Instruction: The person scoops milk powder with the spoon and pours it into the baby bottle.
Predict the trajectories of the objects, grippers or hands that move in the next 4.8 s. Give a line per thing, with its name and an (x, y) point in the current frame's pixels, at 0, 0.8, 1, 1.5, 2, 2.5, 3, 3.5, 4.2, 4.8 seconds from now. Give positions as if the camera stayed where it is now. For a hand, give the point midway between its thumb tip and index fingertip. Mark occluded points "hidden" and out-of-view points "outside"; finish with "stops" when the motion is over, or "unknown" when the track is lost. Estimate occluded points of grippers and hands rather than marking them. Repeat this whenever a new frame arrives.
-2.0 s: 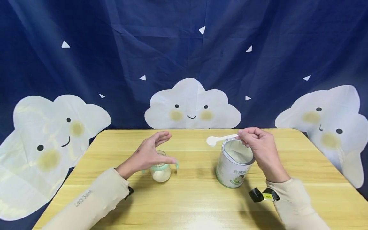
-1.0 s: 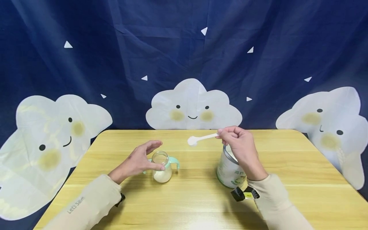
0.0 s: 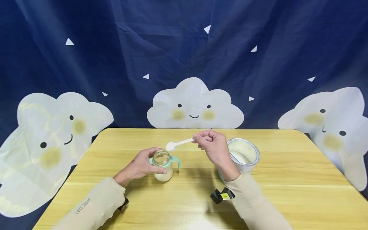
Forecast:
white plastic measuring spoon: (180, 143) (168, 155) (169, 155) (169, 154) (172, 150) (188, 144) (208, 138) (223, 138) (246, 141) (249, 150)
left hand: (165, 163) (165, 164) (165, 164) (165, 164) (165, 163) (171, 150) (184, 148) (195, 149) (213, 153) (227, 156)
right hand: (194, 137) (177, 150) (176, 152) (179, 153) (184, 149) (201, 142) (224, 137) (241, 138) (264, 141) (265, 149)

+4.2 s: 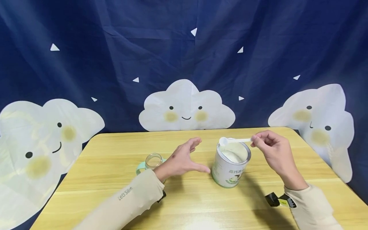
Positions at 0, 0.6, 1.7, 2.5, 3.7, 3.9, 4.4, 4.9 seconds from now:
white plastic measuring spoon: (236, 141) (240, 149) (229, 152) (242, 147) (242, 141) (238, 140) (229, 136) (216, 135)
left hand: (205, 154) (218, 156) (228, 157) (218, 153) (187, 148) (182, 148) (168, 148) (159, 150)
right hand: (253, 139) (254, 147) (226, 150) (255, 141) (257, 137) (253, 135) (245, 131) (231, 130)

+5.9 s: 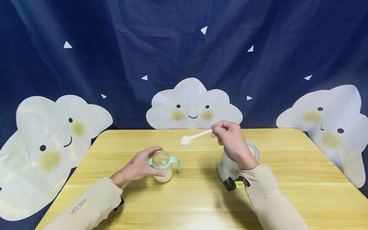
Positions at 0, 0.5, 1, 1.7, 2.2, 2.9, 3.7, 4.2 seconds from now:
white plastic measuring spoon: (197, 135) (184, 140) (174, 145) (166, 155) (168, 153) (177, 146) (196, 146) (210, 143)
right hand: (211, 129) (198, 133) (187, 138) (174, 149) (178, 150) (188, 144) (209, 143) (226, 140)

